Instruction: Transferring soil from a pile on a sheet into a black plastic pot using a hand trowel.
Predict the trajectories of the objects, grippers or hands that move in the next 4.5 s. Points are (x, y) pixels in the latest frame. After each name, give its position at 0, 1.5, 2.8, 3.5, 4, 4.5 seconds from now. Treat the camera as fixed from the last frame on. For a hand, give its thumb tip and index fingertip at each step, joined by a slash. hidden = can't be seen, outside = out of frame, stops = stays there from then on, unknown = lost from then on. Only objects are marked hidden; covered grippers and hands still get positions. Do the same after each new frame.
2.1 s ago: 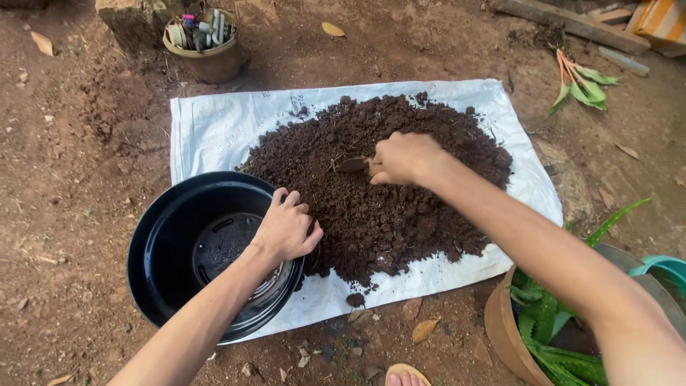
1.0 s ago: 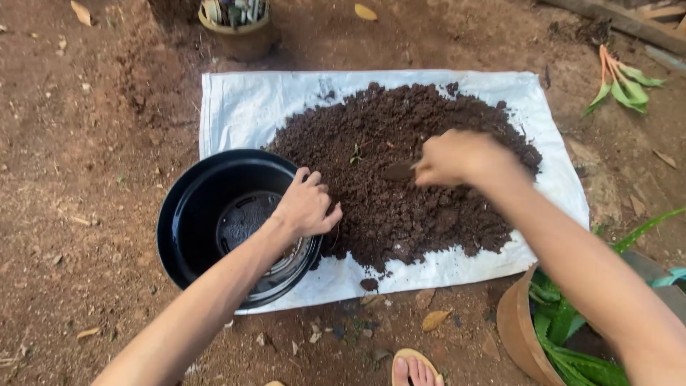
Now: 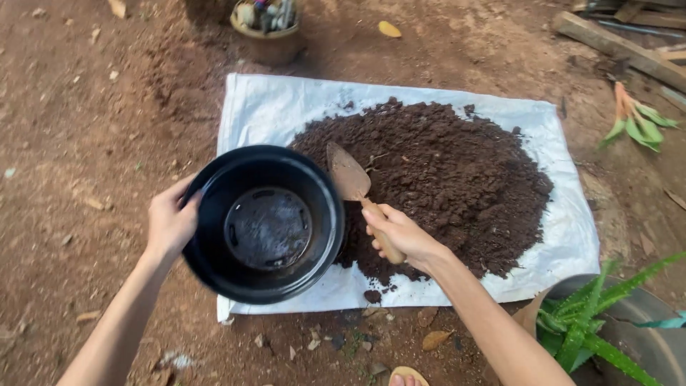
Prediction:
black plastic pot: (263, 225) (255, 213) (265, 222) (227, 205) (252, 222) (252, 220)
hand trowel with wooden handle: (361, 197) (386, 220) (349, 189) (338, 229) (359, 210) (362, 195)
left hand: (198, 195)/(199, 177) (195, 229)/(178, 177) (207, 231)/(193, 189) (160, 225)/(146, 177) (188, 234)/(177, 190) (190, 227)/(180, 190)
right hand: (368, 212)/(364, 212) (385, 249)/(388, 235) (357, 216)/(364, 209) (340, 243)/(350, 255) (356, 218)/(363, 235) (358, 198)/(363, 216)

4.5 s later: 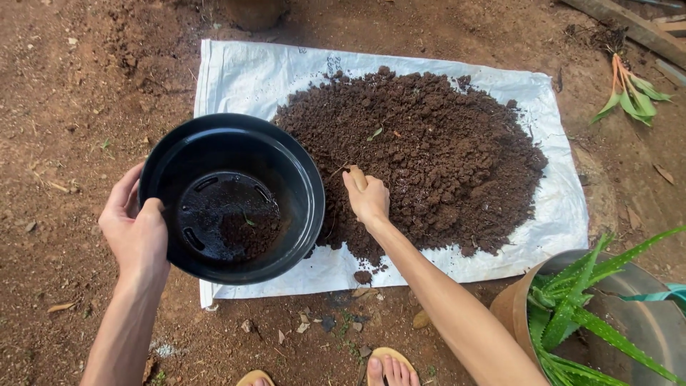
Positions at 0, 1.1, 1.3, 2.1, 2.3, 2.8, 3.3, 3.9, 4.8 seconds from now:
black plastic pot: (230, 199) (240, 198) (238, 199) (227, 202) (228, 202) (242, 196) (242, 200) (242, 201) (225, 186)
hand trowel with wooden handle: (350, 170) (355, 183) (351, 194) (381, 110) (362, 167) (358, 172) (356, 127) (357, 155) (382, 135)
left hand: (159, 208)/(144, 166) (170, 211)/(156, 165) (170, 211)/(154, 165) (157, 225)/(137, 180) (160, 224)/(139, 180) (176, 210)/(154, 171) (177, 204)/(160, 167) (178, 206)/(160, 168) (151, 198)/(135, 162)
right hand: (346, 174)/(351, 193) (358, 195)/(360, 205) (355, 201)/(360, 218) (369, 159)/(386, 137) (359, 192)/(364, 179) (361, 199)/(374, 199) (358, 171)/(366, 160) (359, 187)/(373, 183) (381, 161)/(390, 160)

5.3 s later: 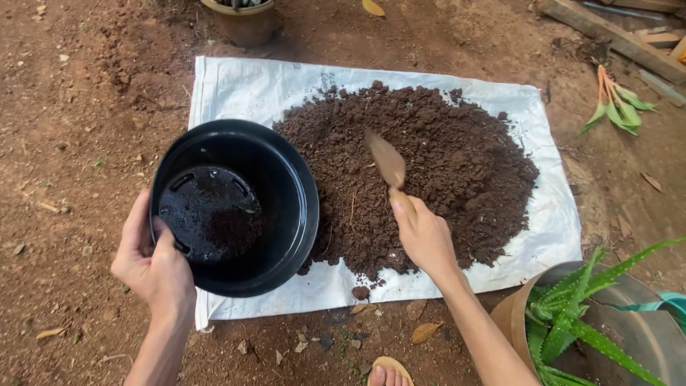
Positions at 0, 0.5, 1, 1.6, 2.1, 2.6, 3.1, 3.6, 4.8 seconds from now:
black plastic pot: (233, 208) (233, 204) (238, 207) (244, 214) (246, 218) (247, 218) (247, 218) (255, 218) (244, 212)
hand trowel with wooden handle: (393, 182) (374, 207) (387, 193) (399, 184) (305, 216) (301, 219) (395, 188) (400, 250) (351, 211)
left hand: (162, 223)/(150, 191) (163, 217)/(145, 188) (163, 213)/(142, 185) (172, 222)/(158, 190) (174, 215)/(161, 193) (177, 219)/(157, 193) (172, 215)/(163, 186) (185, 213)/(180, 183) (166, 212)/(153, 187)
right hand: (398, 202)/(403, 200) (380, 214)/(380, 232) (400, 203)/(389, 205) (417, 195)/(397, 198) (327, 246)/(318, 246) (332, 251)/(321, 229) (403, 216)/(408, 201) (405, 270)/(416, 245) (356, 233)/(349, 242)

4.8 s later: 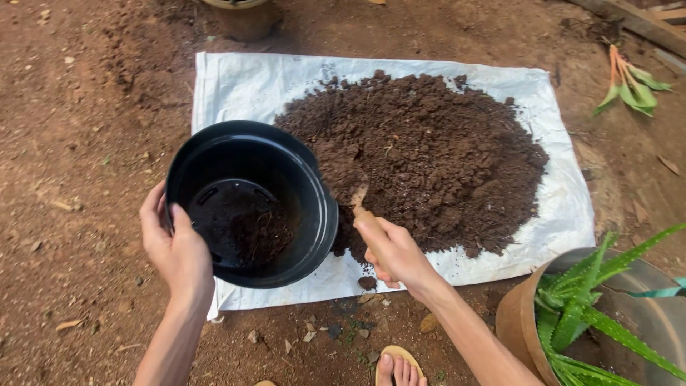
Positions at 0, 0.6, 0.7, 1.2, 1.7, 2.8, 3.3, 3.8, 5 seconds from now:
black plastic pot: (251, 205) (252, 203) (252, 205) (252, 204) (251, 205) (248, 205) (252, 208) (254, 210) (264, 214)
hand trowel with wooden handle: (357, 202) (374, 222) (379, 230) (367, 175) (374, 188) (374, 148) (375, 184) (392, 143) (400, 242)
left hand: (175, 206)/(163, 181) (172, 198)/(171, 182) (172, 197)/(171, 181) (172, 198)/(171, 183) (168, 199)/(168, 183) (170, 205)/(165, 187) (174, 201)/(170, 185) (184, 202)/(174, 186) (198, 214)/(176, 183)
right hand: (362, 224)/(355, 233) (384, 232)/(368, 245) (386, 238)/(372, 249) (368, 176)/(359, 194) (381, 206)/(365, 215) (377, 187)/(386, 163) (376, 208)/(379, 191) (393, 175)/(395, 161) (410, 256)/(407, 236)

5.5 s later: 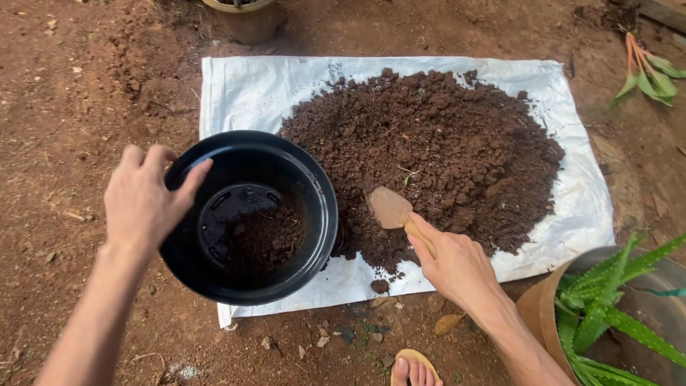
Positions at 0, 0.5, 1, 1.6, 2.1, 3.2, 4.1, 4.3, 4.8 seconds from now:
black plastic pot: (249, 218) (227, 214) (242, 206) (263, 206) (268, 208) (266, 209) (267, 206) (271, 209) (272, 211)
hand trowel with wooden handle: (405, 221) (409, 220) (414, 216) (387, 217) (385, 207) (387, 199) (413, 222) (384, 221) (368, 198)
left hand: (202, 171)/(164, 164) (290, 169)/(292, 126) (208, 132)/(199, 135) (229, 137)/(238, 122) (240, 142)/(264, 119) (233, 137)/(239, 122) (231, 136)/(238, 123) (236, 137)/(242, 125) (235, 142)/(240, 128)
right hand: (417, 243)/(414, 218) (418, 237)/(416, 211) (423, 233)/(422, 212) (396, 234)/(392, 216) (384, 225)/(391, 199) (390, 224)/(394, 196) (421, 236)/(423, 218) (382, 234)/(387, 213) (366, 207)/(370, 188)

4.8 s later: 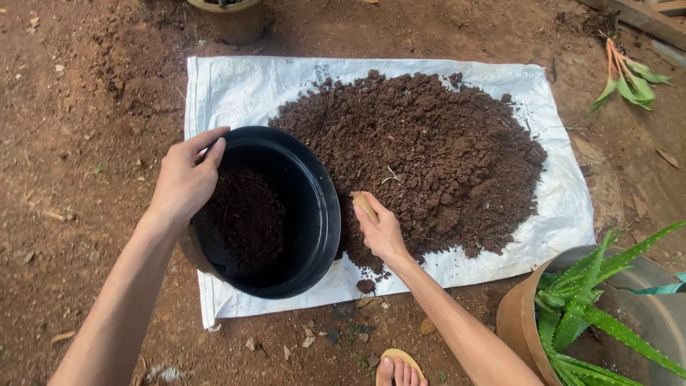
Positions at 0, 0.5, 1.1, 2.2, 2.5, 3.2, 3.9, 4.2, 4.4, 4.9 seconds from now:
hand trowel with wooden handle: (358, 198) (384, 196) (360, 205) (371, 210) (371, 209) (376, 203) (360, 209) (359, 199) (364, 196) (323, 209)
left hand: (224, 143)/(228, 129) (218, 142)/(225, 125) (227, 144)/(233, 126) (229, 143)/(235, 126) (219, 148)/(224, 131) (215, 153)/(220, 131) (220, 160)/(226, 131) (216, 164)/(226, 130) (217, 163)/(225, 128) (223, 161)/(230, 130)
right hand: (357, 208)/(361, 189) (386, 218)/(391, 192) (363, 237)/(360, 206) (371, 224)/(375, 204) (372, 229)/(374, 205) (386, 230)/(393, 205) (360, 225)/(365, 207) (359, 208)/(364, 193) (367, 213)/(372, 193) (339, 246)/(341, 213)

